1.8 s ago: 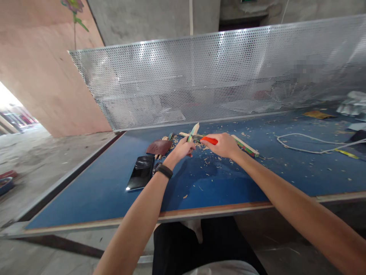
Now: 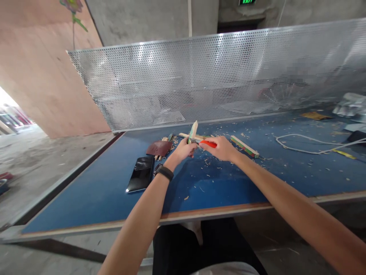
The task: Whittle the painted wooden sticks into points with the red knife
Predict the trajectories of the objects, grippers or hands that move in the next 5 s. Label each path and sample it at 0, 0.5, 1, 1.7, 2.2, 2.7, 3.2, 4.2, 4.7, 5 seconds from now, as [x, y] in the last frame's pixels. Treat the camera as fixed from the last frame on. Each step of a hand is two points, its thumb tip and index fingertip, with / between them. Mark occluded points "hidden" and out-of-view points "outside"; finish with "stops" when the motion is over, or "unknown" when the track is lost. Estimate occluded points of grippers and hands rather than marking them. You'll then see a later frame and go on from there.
red utility knife: [209, 144] [229, 129] [211, 143] [218, 134] [210, 142] [210, 143] [211, 142] [213, 142] [216, 134] [212, 140]
right hand: [201, 145]/[200, 147] [223, 126]/[224, 131] [202, 145]/[202, 147] [209, 134]/[211, 139] [202, 143]/[205, 149] [201, 145]/[206, 150] [203, 143]/[205, 144] [202, 146]/[204, 146] [207, 134]/[212, 140] [204, 140]/[208, 146]

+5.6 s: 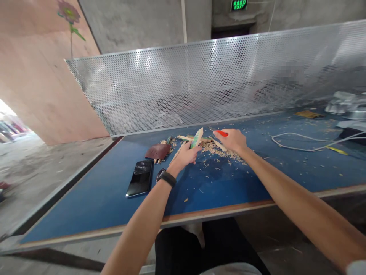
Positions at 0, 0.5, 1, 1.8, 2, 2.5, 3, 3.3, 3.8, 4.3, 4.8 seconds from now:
green painted wooden stick: [197, 140] [189, 138] [194, 140] [193, 136] [194, 137] [190, 140] [188, 146] [188, 149] [184, 141] [193, 137] [192, 142]
red utility knife: [221, 133] [207, 143] [214, 133] [211, 139] [211, 138] [211, 138] [209, 140] [207, 142] [201, 144] [214, 133] [208, 139]
left hand: [202, 147]/[199, 145] [194, 148]/[194, 144] [198, 151]/[196, 146] [197, 138]/[195, 143] [193, 135]/[195, 144] [188, 135]/[196, 141] unknown
right hand: [211, 133]/[216, 136] [199, 146]/[201, 148] [208, 134]/[212, 139] [203, 138]/[210, 147] [204, 138]/[209, 146] [202, 138]/[210, 146] [201, 141]/[207, 148] [198, 145]/[200, 148] [195, 151]/[194, 149] [205, 134]/[208, 137] [201, 141]/[201, 139]

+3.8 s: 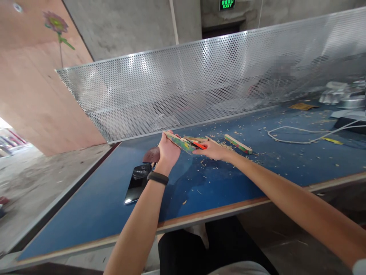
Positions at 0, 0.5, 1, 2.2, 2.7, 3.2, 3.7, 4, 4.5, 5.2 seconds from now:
green painted wooden stick: [181, 143] [189, 139] [188, 144] [188, 144] [185, 144] [186, 145] [189, 147] [184, 146] stops
red utility knife: [198, 145] [210, 133] [204, 139] [204, 142] [212, 135] [201, 145] [204, 143] [210, 137] [202, 144] [201, 143]
left hand: [164, 132]/[171, 133] [183, 137]/[191, 139] [197, 148]/[192, 149] [195, 145]/[191, 148] [195, 146]/[190, 149] [193, 147]/[189, 150] [196, 146]/[193, 152] [192, 145]/[189, 150] [190, 146]/[188, 150] [194, 147]/[193, 152]
right hand: [193, 153]/[192, 150] [201, 135]/[204, 137] [197, 142]/[198, 140] [196, 145]/[198, 145] [207, 133]/[211, 136] [195, 146]/[194, 143] [199, 143]/[201, 143] [205, 136]/[208, 138] [195, 145]/[196, 145] [196, 143]/[200, 143]

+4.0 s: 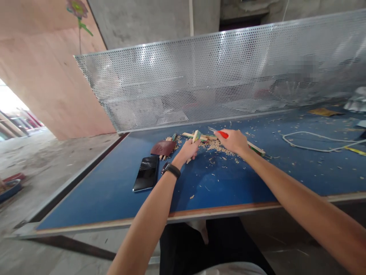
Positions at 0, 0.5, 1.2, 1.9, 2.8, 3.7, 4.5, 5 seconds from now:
red utility knife: [222, 134] [213, 140] [211, 140] [217, 140] [214, 142] [216, 141] [213, 142] [217, 139]
right hand: [217, 133]/[219, 136] [206, 140]/[206, 141] [207, 139]/[211, 140] [209, 139]/[211, 141] [207, 143]/[209, 140] [209, 140]/[209, 141] [208, 142]/[209, 139] [209, 138]/[210, 138]

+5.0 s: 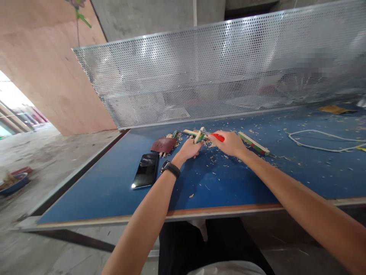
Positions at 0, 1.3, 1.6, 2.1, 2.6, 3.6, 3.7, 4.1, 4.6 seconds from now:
red utility knife: [217, 137] [226, 133] [218, 136] [214, 141] [214, 140] [217, 140] [215, 141] stops
left hand: [203, 143]/[199, 147] [203, 146]/[198, 152] [204, 146]/[200, 152] [202, 142]/[199, 147] [199, 139]/[199, 145] [198, 141]/[198, 149] [197, 141]/[198, 148] [196, 141]/[197, 145] [202, 135]/[195, 143]
right hand: [209, 136]/[210, 136] [217, 134]/[219, 134] [211, 135]/[211, 137] [206, 142]/[205, 141] [207, 142]/[208, 139] [208, 143]/[208, 145] [207, 142]/[208, 144] [204, 142]/[206, 142] [205, 140]/[206, 141]

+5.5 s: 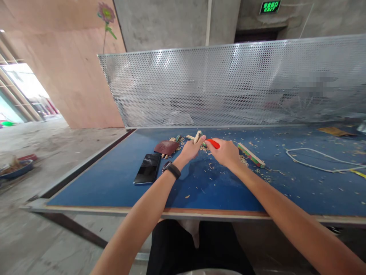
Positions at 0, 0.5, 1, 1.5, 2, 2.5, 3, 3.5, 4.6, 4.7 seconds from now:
green painted wooden stick: [196, 139] [195, 141] [195, 142] [195, 142] [195, 143] [194, 142] [194, 143] [195, 143] [196, 146] [193, 145]
red utility knife: [213, 143] [214, 147] [212, 146] [213, 147] [213, 148] [211, 146] [213, 149] [212, 149] [221, 143] [219, 143]
left hand: [205, 137]/[199, 148] [205, 141]/[197, 148] [207, 141]/[196, 150] [207, 142]/[197, 149] [207, 143]/[197, 150] [205, 141]/[195, 150] [205, 143]/[197, 150] [205, 144]/[197, 150] [202, 143]/[197, 154] [198, 142]/[194, 154]
right hand: [206, 142]/[209, 145] [205, 146]/[206, 148] [205, 146]/[207, 146] [205, 147]/[206, 149] [205, 147]/[206, 147] [204, 145]/[207, 146] [204, 147]/[206, 153] [204, 148]/[204, 151] [213, 141]/[218, 149] [213, 141]/[218, 149]

